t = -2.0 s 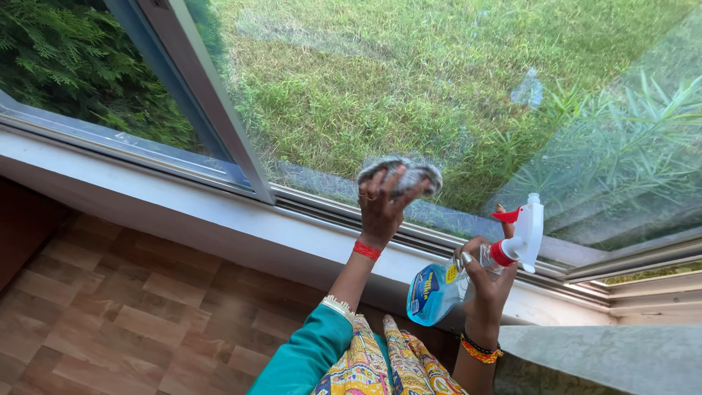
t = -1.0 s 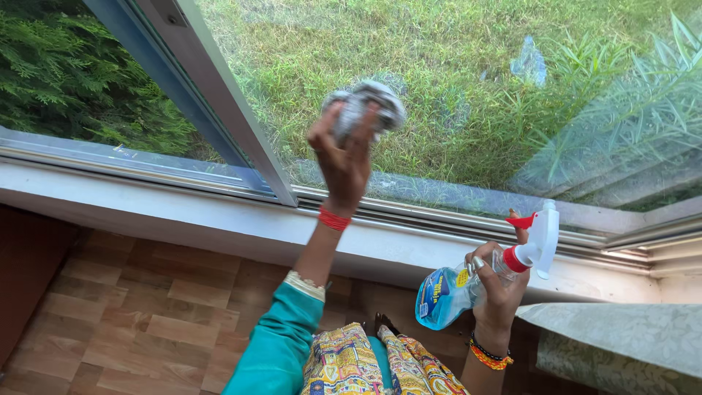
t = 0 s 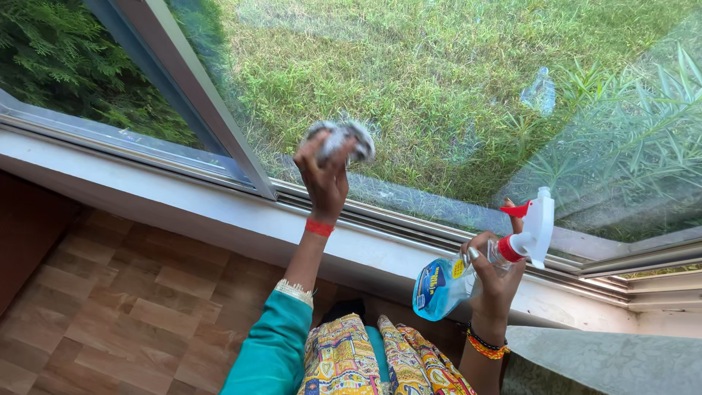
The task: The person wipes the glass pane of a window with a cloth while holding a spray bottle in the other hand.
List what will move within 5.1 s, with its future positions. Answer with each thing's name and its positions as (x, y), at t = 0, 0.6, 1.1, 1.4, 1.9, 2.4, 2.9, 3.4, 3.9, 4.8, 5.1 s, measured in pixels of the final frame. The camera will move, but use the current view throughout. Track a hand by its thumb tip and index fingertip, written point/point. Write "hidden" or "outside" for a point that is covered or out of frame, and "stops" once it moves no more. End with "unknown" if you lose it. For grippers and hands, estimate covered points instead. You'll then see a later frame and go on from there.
grey striped cloth: (341, 142) (411, 194) (329, 170) (343, 114) (404, 189) (348, 198) (367, 121) (429, 203) (353, 188) (382, 201) (387, 199)
left hand: (347, 153)/(353, 143) (427, 210)/(449, 205) (334, 178)/(343, 169) (352, 128)/(353, 115) (421, 209)/(439, 203) (358, 210)/(377, 207) (379, 130)/(393, 121) (453, 222)/(473, 215) (362, 197)/(376, 193) (395, 212)/(414, 208) (394, 209)/(419, 206)
right hand: (472, 253)/(509, 206) (475, 256)/(517, 210) (471, 263)/(512, 217) (466, 261)/(507, 213) (469, 259)/(511, 212) (473, 260)/(513, 214) (472, 258)/(514, 210) (482, 261)/(524, 214) stops

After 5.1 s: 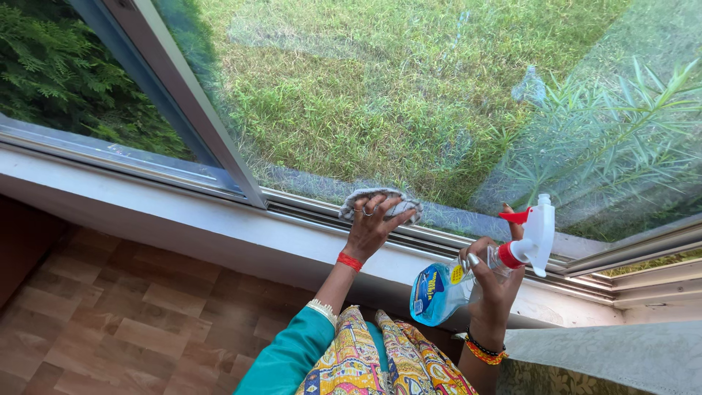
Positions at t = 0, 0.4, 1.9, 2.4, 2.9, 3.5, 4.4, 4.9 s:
grey striped cloth: (381, 204) (386, 149) (387, 169) (349, 139) (270, 173) (271, 159) (365, 171) (358, 119)
spray bottle of blue glass cleaner: (471, 274) (476, 279) (481, 282) (469, 288) (469, 293) (464, 290) (454, 255) (452, 235)
left hand: (388, 214)/(412, 210) (400, 161)/(414, 153) (393, 176)/(410, 164) (355, 150)/(366, 137) (273, 169)/(249, 162) (278, 151)/(243, 151) (368, 178)/(389, 167) (363, 135)/(376, 116)
right hand: (472, 258)/(510, 211) (478, 265)/(517, 216) (484, 268)/(525, 221) (471, 274)/(509, 225) (469, 277)/(505, 230) (465, 276)/(502, 228) (449, 240)/(457, 203) (450, 221)/(460, 200)

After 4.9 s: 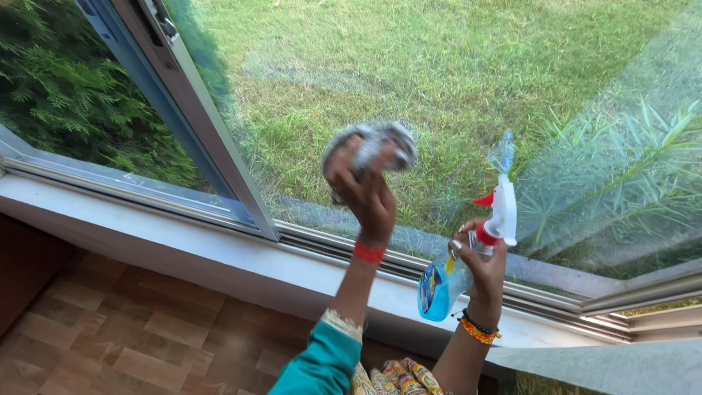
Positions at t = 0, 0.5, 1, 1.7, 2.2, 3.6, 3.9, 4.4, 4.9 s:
grey striped cloth: (371, 150) (389, 217) (386, 206) (395, 157) (380, 221) (396, 232) (401, 195) (418, 182) (393, 224)
spray bottle of blue glass cleaner: (461, 261) (477, 266) (475, 267) (485, 268) (484, 272) (483, 270) (477, 272) (482, 277) (485, 279)
left hand: (376, 165)/(388, 147) (402, 226)/(424, 223) (400, 216)/(424, 211) (414, 169)/(434, 158) (396, 230)/(411, 228) (418, 246)/(431, 241) (415, 203)/(434, 194) (443, 191)/(460, 183) (407, 233)/(424, 228)
right hand: (458, 247)/(467, 227) (472, 246)/(486, 231) (473, 247)/(485, 229) (484, 249)/(499, 232) (482, 250)/(495, 232) (482, 252)/(495, 231) (473, 254)/(486, 230) (477, 256)/(505, 216) (482, 259)/(515, 215)

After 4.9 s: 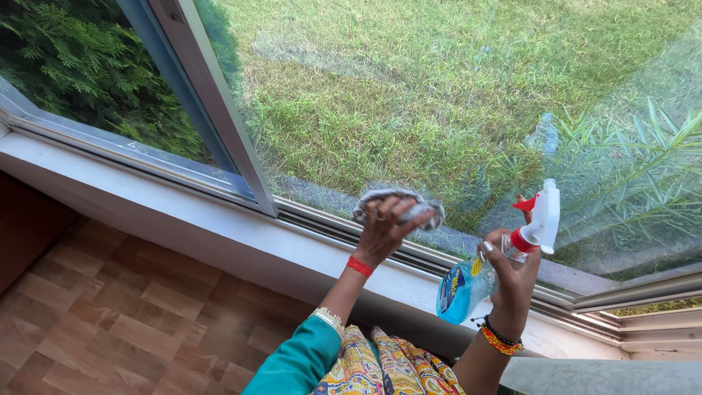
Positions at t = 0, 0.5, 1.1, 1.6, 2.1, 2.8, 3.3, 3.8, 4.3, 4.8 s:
grey striped cloth: (399, 207) (450, 141) (397, 226) (350, 144) (431, 177) (392, 189) (415, 148) (386, 208) (394, 137) (411, 193)
spray bottle of blue glass cleaner: (489, 268) (506, 272) (506, 275) (498, 269) (505, 272) (506, 284) (509, 280) (497, 282) (501, 284) (506, 282)
left hand: (413, 218)/(431, 213) (466, 151)/(498, 143) (417, 243)/(434, 236) (354, 158)/(367, 146) (460, 197)/(473, 191) (405, 196)/(421, 193) (437, 163)/(452, 156) (405, 225)/(419, 222) (403, 144)/(420, 134) (432, 209)/(446, 206)
right hand: (487, 248)/(525, 206) (508, 257)/(544, 206) (511, 259)/(545, 210) (498, 250)/(536, 205) (505, 252)/(548, 208) (506, 265)/(549, 217) (508, 262)/(553, 215) (497, 262)/(539, 214) (502, 270)/(544, 219) (507, 265)/(554, 218)

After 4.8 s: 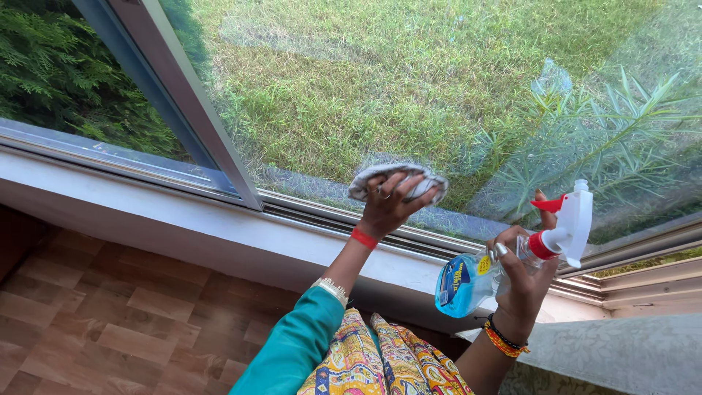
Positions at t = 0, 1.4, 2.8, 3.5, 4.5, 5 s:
grey striped cloth: (398, 182) (387, 197) (384, 204) (434, 115) (325, 166) (413, 96)
left hand: (420, 196)/(434, 192) (410, 213)/(425, 207) (404, 222)/(420, 218) (450, 123)/(474, 114) (331, 172)/(343, 166) (433, 101)/(452, 86)
right hand: (500, 248)/(542, 198) (491, 253)/(528, 200) (488, 256)/(527, 204) (491, 257)/(530, 205) (486, 252)/(522, 203) (482, 251)/(516, 200)

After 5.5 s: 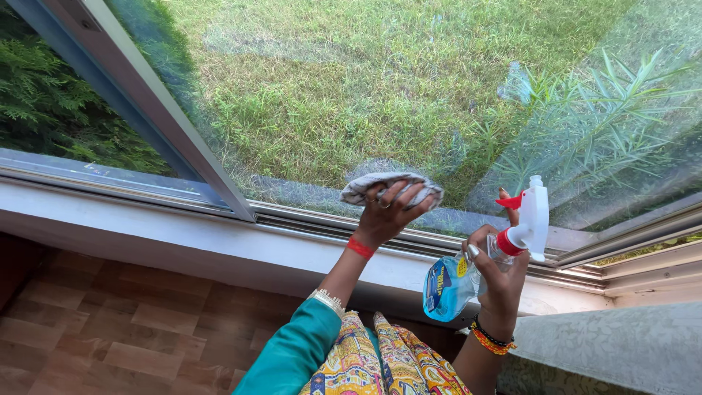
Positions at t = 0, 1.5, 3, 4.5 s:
grey striped cloth: (392, 189) (352, 218) (376, 191) (322, 108)
spray bottle of blue glass cleaner: (477, 266) (468, 267) (458, 271) (439, 239)
left hand: (419, 205)/(430, 198) (372, 231)/(385, 226) (405, 209)/(417, 201) (340, 117)/(354, 103)
right hand: (472, 251)/(504, 198) (459, 252)/(491, 197) (450, 255)/(473, 199) (434, 221)/(453, 179)

